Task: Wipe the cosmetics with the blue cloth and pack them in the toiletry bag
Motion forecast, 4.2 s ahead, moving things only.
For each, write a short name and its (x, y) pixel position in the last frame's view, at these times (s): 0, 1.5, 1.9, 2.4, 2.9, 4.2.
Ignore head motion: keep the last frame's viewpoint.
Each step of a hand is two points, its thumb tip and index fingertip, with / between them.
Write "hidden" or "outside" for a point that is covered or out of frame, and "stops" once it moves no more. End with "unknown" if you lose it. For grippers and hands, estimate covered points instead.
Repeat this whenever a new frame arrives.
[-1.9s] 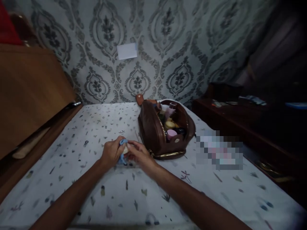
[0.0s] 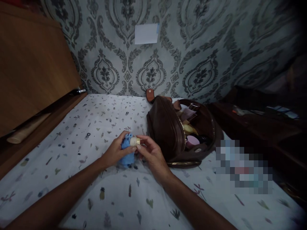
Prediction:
blue cloth: (126, 153) (127, 148) (127, 151) (126, 154) (126, 153) (131, 145)
small cream-colored cosmetic jar: (135, 142) (137, 148) (135, 146) (135, 146) (134, 145) (130, 152)
left hand: (136, 146)/(133, 139) (136, 146)/(133, 134) (135, 144)/(135, 136) (134, 141)/(133, 139) (134, 140)/(134, 138) (128, 144)/(132, 144)
right hand: (136, 144)/(137, 138) (131, 152)/(134, 142) (132, 152)/(136, 143) (132, 151)/(136, 143) (132, 149)/(135, 140) (128, 160)/(130, 157)

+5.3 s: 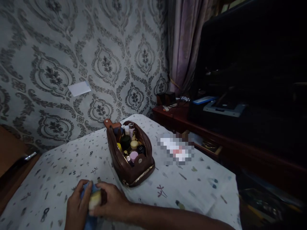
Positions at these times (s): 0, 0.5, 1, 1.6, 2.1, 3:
blue cloth: (90, 206) (88, 202) (87, 198) (87, 181) (87, 182) (70, 186)
small cream-colored cosmetic jar: (95, 199) (96, 192) (96, 183) (125, 138) hidden hidden
right hand: (84, 223)/(90, 191) (88, 212)/(89, 183) (93, 198)/(89, 174) (124, 140)/(124, 136) (126, 140)/(126, 136) (123, 139)/(119, 138)

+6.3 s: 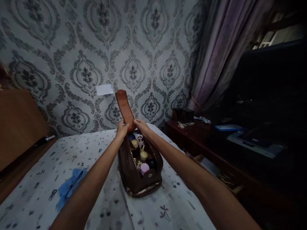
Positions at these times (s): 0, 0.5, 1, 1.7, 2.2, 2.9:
right hand: (132, 120)/(131, 121) (134, 125)/(134, 124) (134, 122)/(135, 120) (139, 142)/(136, 136) (148, 147)/(144, 141) (154, 147)/(146, 143)

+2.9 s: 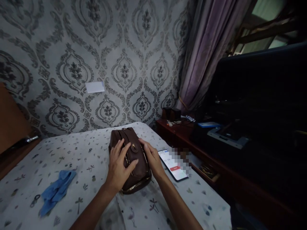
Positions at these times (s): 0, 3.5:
left hand: (132, 158)/(130, 144) (128, 122)/(126, 121)
right hand: (144, 144)/(137, 140) (120, 161)/(127, 145)

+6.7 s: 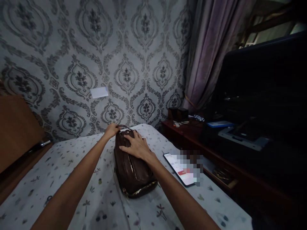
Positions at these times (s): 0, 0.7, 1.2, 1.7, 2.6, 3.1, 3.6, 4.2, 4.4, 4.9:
right hand: (120, 147)/(124, 135) (120, 146)/(124, 137) (124, 141)/(123, 141) (127, 149)/(125, 133) (129, 145)/(126, 134) (128, 146)/(125, 138) (126, 146)/(126, 139) (125, 146)/(125, 140) (124, 146)/(125, 140) (127, 147)/(133, 136)

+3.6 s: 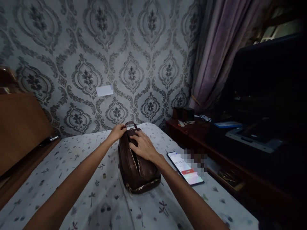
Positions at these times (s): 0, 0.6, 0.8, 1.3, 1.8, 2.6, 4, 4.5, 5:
left hand: (128, 128)/(126, 128) (126, 128)/(126, 132) (127, 130)/(127, 132) (138, 124)/(135, 124) (140, 127)/(137, 129) (139, 127)/(136, 130) (142, 127)/(138, 130) (131, 129)/(126, 131) (127, 131)/(125, 133)
right hand: (130, 144)/(130, 137) (129, 143)/(130, 137) (129, 143)/(129, 137) (131, 144)/(137, 134) (131, 144)/(134, 136) (142, 139)/(142, 138) (142, 141)/(141, 137) (130, 151)/(134, 139) (129, 151)/(131, 144)

